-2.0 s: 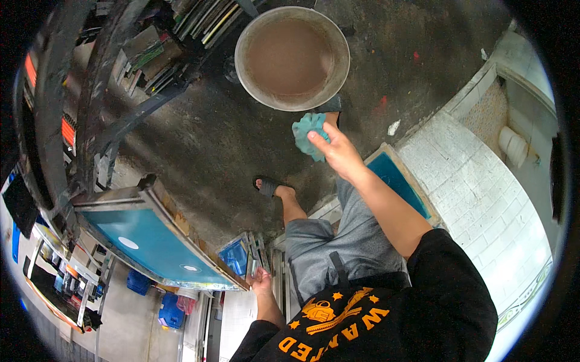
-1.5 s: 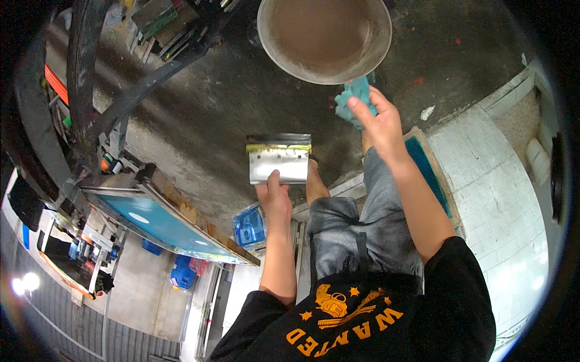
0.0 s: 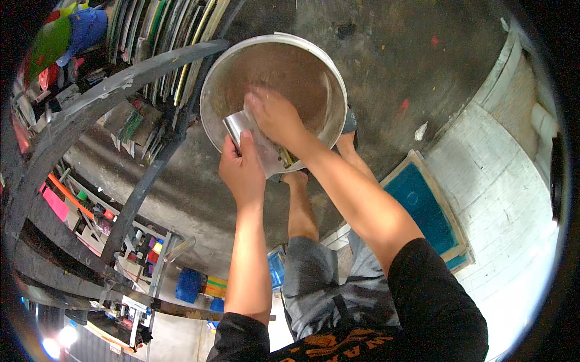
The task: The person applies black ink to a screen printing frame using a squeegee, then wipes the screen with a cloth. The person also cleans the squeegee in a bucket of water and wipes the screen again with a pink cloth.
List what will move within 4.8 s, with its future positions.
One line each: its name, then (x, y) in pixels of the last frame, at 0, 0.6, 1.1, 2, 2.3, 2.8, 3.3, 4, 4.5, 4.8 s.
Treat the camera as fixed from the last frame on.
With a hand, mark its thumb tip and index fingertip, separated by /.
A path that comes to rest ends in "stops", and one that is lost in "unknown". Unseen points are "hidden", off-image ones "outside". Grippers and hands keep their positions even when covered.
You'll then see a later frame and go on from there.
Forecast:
teal scrubbing sponge: hidden (289, 82) (268, 113) (283, 90) (281, 88) (272, 111) (299, 95) (271, 123) (267, 110) (277, 134)
metal-handled squeegee: (256, 143) (242, 130) (247, 127) (236, 132) (239, 124) (238, 111) (227, 118) (248, 132) (259, 141) (245, 130)
left hand: (245, 130)/(248, 131) (229, 127)/(223, 128) (242, 123)/(238, 126) (233, 135)/(223, 131) (234, 128)/(221, 126) (230, 116)/(222, 113) (216, 124)/(205, 123) (237, 129)/(235, 129) (242, 136)/(239, 137) (226, 132)/(227, 132)
right hand: (253, 101)/(255, 93) (285, 87)/(297, 75) (263, 118)/(265, 110) (280, 85)/(287, 77) (278, 89)/(283, 84) (268, 122)/(273, 122) (290, 103)/(295, 96) (266, 121)/(269, 119) (261, 91)/(268, 107) (273, 113)/(283, 125)

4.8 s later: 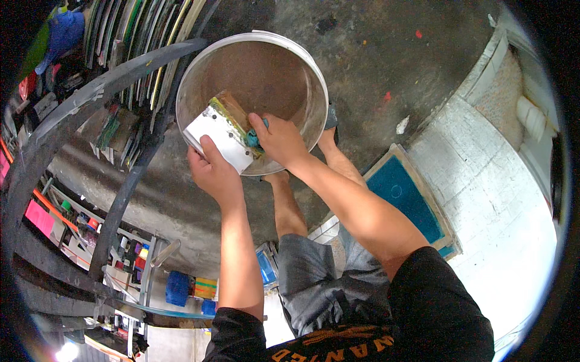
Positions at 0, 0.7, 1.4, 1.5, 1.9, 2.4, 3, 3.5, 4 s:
teal scrubbing sponge: (256, 134) (255, 119) (264, 85) (262, 80) (251, 121) (258, 80) (273, 84) (247, 116) (242, 115)
metal-handled squeegee: (223, 132) (208, 136) (223, 141) (220, 146) (212, 143) (232, 148) (227, 145) (207, 142) (211, 136)
left hand: (204, 136)/(204, 135) (207, 149)/(192, 150) (210, 146)/(199, 146) (207, 151)/(196, 148) (194, 145)/(189, 137) (231, 151)/(216, 147) (226, 162)/(214, 154) (200, 142)/(196, 141) (197, 132)/(197, 134)
right hand: (251, 113)/(262, 124) (254, 104)/(252, 109) (252, 88)/(263, 78) (258, 83)/(268, 67) (245, 109)/(246, 109) (243, 71)/(250, 72) (263, 88)/(272, 82) (245, 95)/(244, 98) (234, 118)/(246, 116)

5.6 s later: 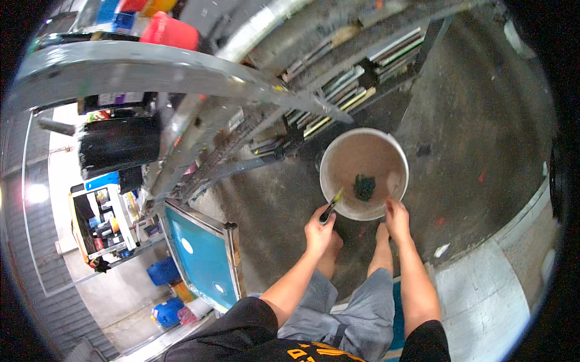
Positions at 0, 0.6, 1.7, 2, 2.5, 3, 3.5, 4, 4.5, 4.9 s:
metal-handled squeegee: (331, 207) (149, 117) hidden hidden hidden hidden hidden hidden hidden hidden
left hand: (333, 215)/(326, 205) (169, 143)/(154, 123) (268, 323)/(266, 312) (290, 337)/(294, 337) (266, 318)/(275, 320) (266, 310)/(278, 313) (254, 309)/(262, 308) (245, 328)/(248, 325) (158, 354)/(157, 342) (149, 343)/(144, 331)
right hand: (388, 205)/(387, 199) (487, 256)/(478, 260) (488, 196)/(497, 176) (473, 200)/(474, 213) (369, 337)/(454, 287) unknown

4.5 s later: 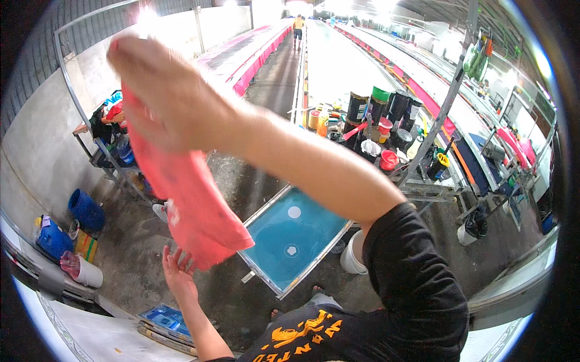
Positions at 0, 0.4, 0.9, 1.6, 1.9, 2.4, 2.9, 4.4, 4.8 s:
pink cloth: (186, 186) (214, 264) (222, 263) (234, 270) (223, 254) (231, 270) (230, 253) (210, 283) (206, 311)
left hand: (168, 260)/(167, 249) (184, 237)/(194, 223) (199, 257)/(208, 243) (216, 243)/(229, 241) (207, 246)/(222, 239) (219, 248)/(231, 248) (230, 244)/(236, 234) (190, 272)/(198, 267) (190, 301)/(198, 294)
right hand: (133, 109)/(118, 61) (179, 204)/(173, 197) (205, 282)/(202, 255) (229, 246)/(220, 244) (204, 247)/(202, 241) (223, 277)/(216, 266) (233, 254)/(227, 234) (237, 252)/(227, 224) (304, 134)/(314, 128)

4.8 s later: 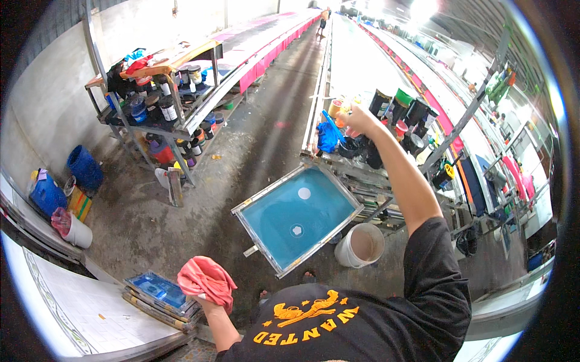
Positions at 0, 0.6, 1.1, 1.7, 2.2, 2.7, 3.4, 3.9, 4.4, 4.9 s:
pink cloth: (207, 281) (243, 226) (231, 234) (250, 226) (277, 197) (266, 247) (322, 225) (300, 226) (324, 225) (288, 255)
large teal screen printing frame: (298, 216) (298, 216) (298, 216) (298, 216) (298, 216) (298, 216) (298, 216) (289, 220) stops
left hand: (189, 270)/(198, 264) (216, 226)/(229, 228) (224, 219)/(237, 213) (206, 214)/(218, 212) (254, 230)/(267, 229) (284, 227)/(286, 229) (228, 241)/(230, 247) (234, 243)/(235, 255) stops
right hand: (332, 117)/(340, 114) (220, 249)/(216, 234) (251, 209)/(241, 206) (290, 178)/(282, 184) (283, 157)/(270, 171) (275, 243)/(276, 236) (333, 219)/(336, 212) (284, 227)/(292, 209) (319, 233)/(313, 217) (283, 265)/(272, 255)

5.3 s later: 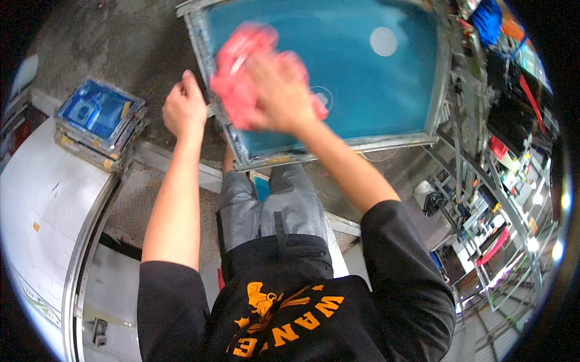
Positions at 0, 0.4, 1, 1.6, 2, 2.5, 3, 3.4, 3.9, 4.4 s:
pink cloth: (258, 77) (361, 71) (273, 49) (316, 193) (325, 188) (337, 181) (350, 174) (378, 120) (288, 114) (408, 253)
large teal screen printing frame: (322, 71) (322, 73) (322, 73) (330, 81) (332, 88) (331, 83) (327, 76) (321, 68) (322, 64) (330, 52)
left hand: (189, 72)/(189, 86) (194, 71)/(195, 85) (192, 73)/(192, 86) (173, 77)/(180, 89) (157, 84)/(165, 93) (164, 82)/(170, 93) (173, 79)/(179, 89) (190, 76)/(190, 88) (197, 73)/(196, 86) (163, 85)/(183, 98)
right hand: (258, 103)/(263, 60) (349, 96)/(360, 56) (274, 73)/(280, 29) (334, 181)/(313, 175) (323, 117)/(319, 108) (292, 131)/(295, 115) (334, 140)/(336, 130) (339, 131)/(347, 106) (294, 138)/(280, 120) (433, 258)/(421, 255)

